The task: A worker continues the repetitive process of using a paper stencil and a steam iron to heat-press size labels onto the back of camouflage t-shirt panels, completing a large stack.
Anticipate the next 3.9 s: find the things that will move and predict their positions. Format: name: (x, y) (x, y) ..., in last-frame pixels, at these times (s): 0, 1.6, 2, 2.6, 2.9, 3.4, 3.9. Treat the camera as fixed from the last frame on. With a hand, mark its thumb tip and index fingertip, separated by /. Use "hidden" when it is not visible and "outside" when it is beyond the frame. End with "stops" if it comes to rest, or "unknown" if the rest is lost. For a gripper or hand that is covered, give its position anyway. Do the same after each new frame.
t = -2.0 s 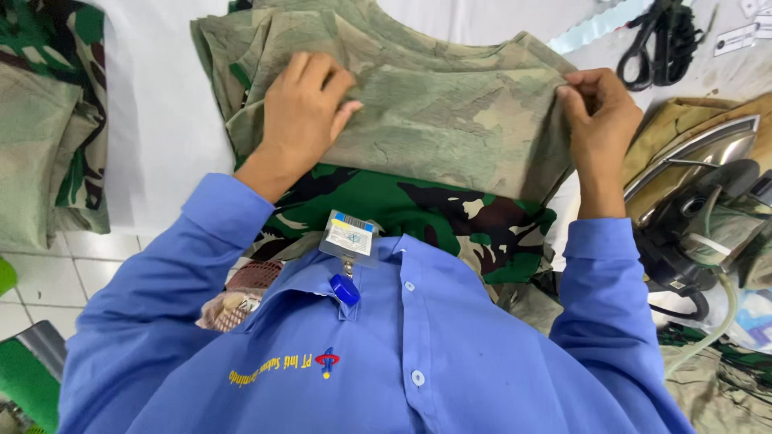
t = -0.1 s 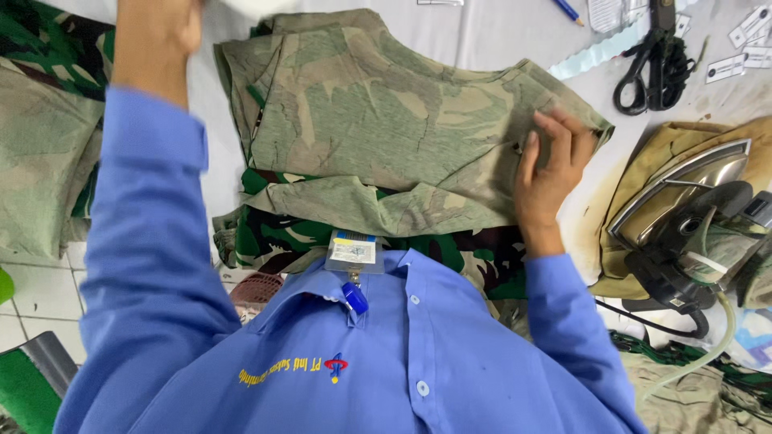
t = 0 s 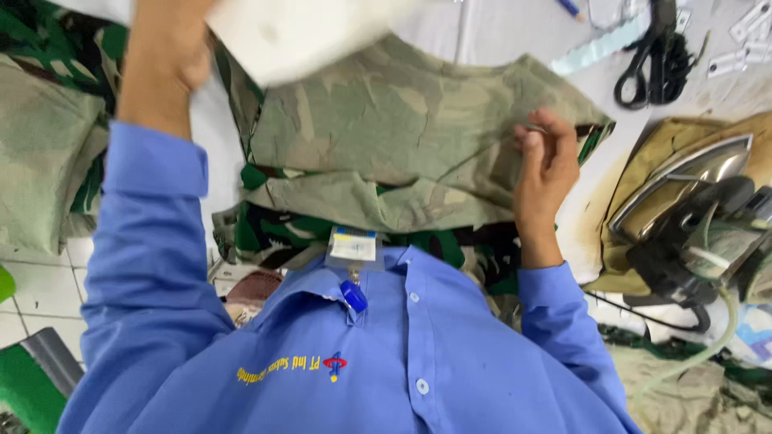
white paper stencil: (316, 27) (430, 107) stops
white size label: hidden hidden hidden (459, 132) (422, 116) (423, 121) (429, 116)
left hand: outside (406, 142)/(402, 84) (407, 139)/(403, 88) (394, 143)/(398, 94) (394, 144)/(398, 99) (392, 132)/(410, 108) (372, 132)/(410, 108)

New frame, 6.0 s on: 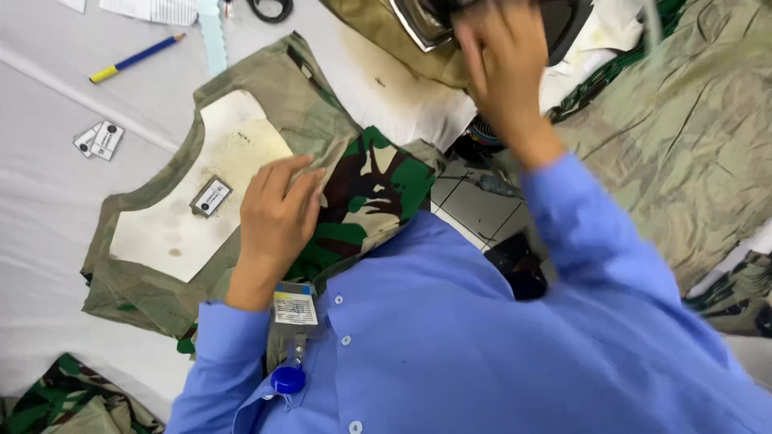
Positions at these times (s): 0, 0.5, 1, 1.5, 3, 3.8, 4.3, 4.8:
white paper stencil: (205, 193) (205, 193) (205, 193) (205, 193) (205, 193) (199, 213) (188, 227) (191, 216)
steam iron: hidden outside outside outside (402, 20) outside stops
dark iron rest pad: (564, 24) outside outside outside outside hidden hidden hidden
camouflage t-shirt panel: hidden hidden hidden hidden hidden (298, 200) (261, 256) (261, 256)
left hand: (315, 187)/(318, 182) outside outside outside outside/(442, 6) (281, 158)/(269, 146) (232, 313)/(190, 322) (152, 273)/(148, 283)

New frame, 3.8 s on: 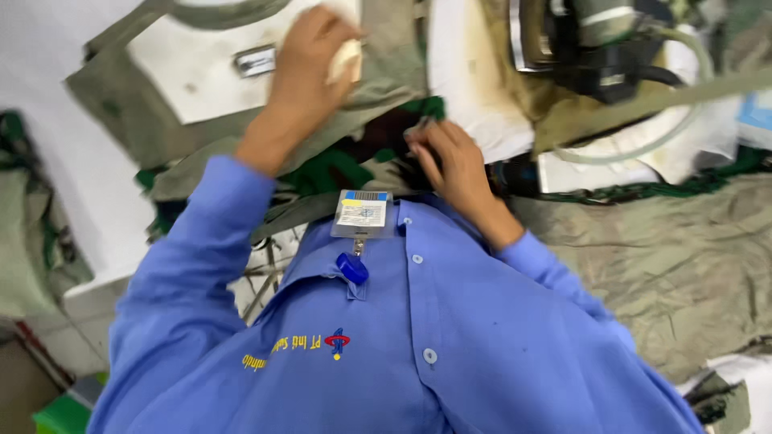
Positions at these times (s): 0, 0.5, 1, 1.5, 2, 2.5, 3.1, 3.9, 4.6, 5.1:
white paper stencil: (247, 60) (231, 64) (239, 57) (169, 57) (100, 56) (31, 56) (31, 56) (149, 52) (239, 50) (241, 51)
camouflage t-shirt panel: (344, 115) (275, 142) (275, 142) (269, 134) (281, 127) (248, 53) (253, 102) stops
left hand: (361, 62)/(363, 42) (215, 174)/(169, 155) (164, 85)/(152, 92) (188, 160)/(139, 128) (185, 158)/(179, 154) (153, 36)/(112, 4) (102, 79)/(74, 72) unknown
right hand: (417, 151)/(417, 151) (349, 64)/(349, 59) (347, 42)/(348, 16) (377, 55)/(372, 55) (373, 84)/(376, 49) outside (230, 38)/(194, 14) outside (322, 5)/(340, 20) outside

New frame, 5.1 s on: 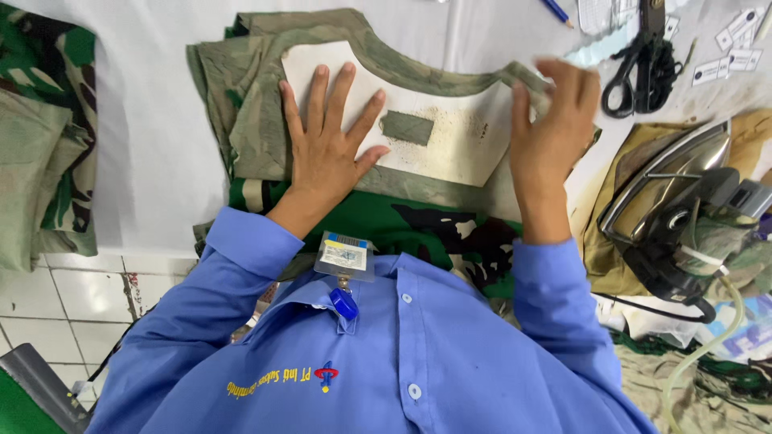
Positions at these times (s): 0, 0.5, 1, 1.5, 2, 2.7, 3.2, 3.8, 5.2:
steam iron: (682, 217) (682, 217) (682, 217) (682, 217) (682, 217) (682, 217) (671, 204) (567, 200) (663, 220)
white size label: hidden hidden (496, 139) (408, 148) (406, 128) stops
left hand: (389, 147)/(384, 98) (391, 149)/(381, 96) (394, 147)/(385, 99) (383, 152)/(378, 102) (378, 160)/(389, 124) (379, 165)/(389, 127) (379, 166)/(389, 128) (380, 164)/(390, 134) unknown

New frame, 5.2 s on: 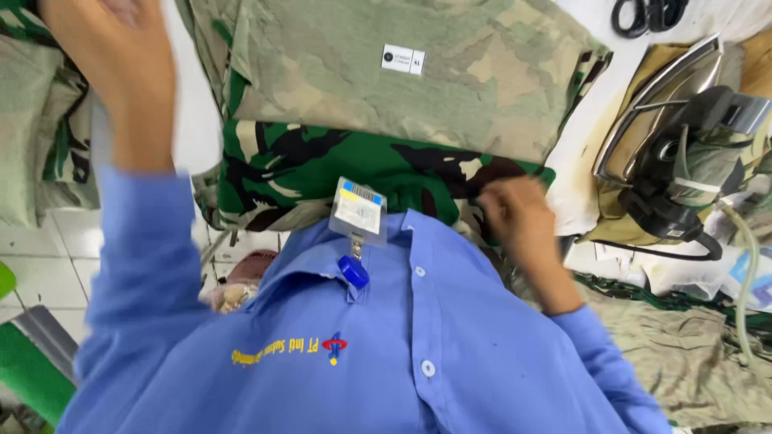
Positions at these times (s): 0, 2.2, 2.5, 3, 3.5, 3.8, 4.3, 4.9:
white paper stencil: hidden outside (390, 17) (411, 54) stops
white size label: hidden hidden hidden hidden hidden hidden outside (406, 46)
right hand: (499, 195)/(499, 188) (499, 63)/(508, 34) (579, 68)/(534, 34) (503, 76)/(519, 105) (512, 74)/(508, 42) outside outside (546, 79)/(550, 59)

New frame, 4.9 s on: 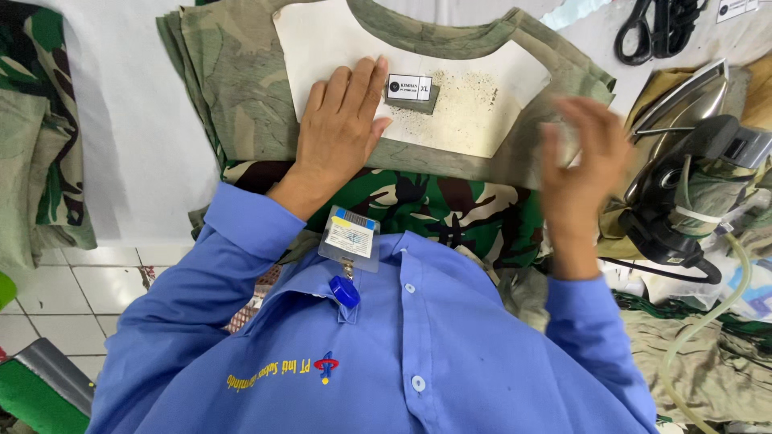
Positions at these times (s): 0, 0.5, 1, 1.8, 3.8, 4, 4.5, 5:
camouflage t-shirt panel: hidden hidden hidden hidden (389, 203) (392, 202) (383, 163) (402, 106)
left hand: (387, 123)/(383, 65) (388, 125)/(377, 81) (388, 124)/(378, 81) (387, 126)/(399, 90) unknown
right hand: (552, 127)/(557, 109) (441, 116)/(429, 98) (440, 133)/(429, 105) (647, 138)/(630, 115) (529, 231)/(519, 230) (487, 237)/(492, 236) (533, 179)/(528, 186) (577, 70)/(589, 55)

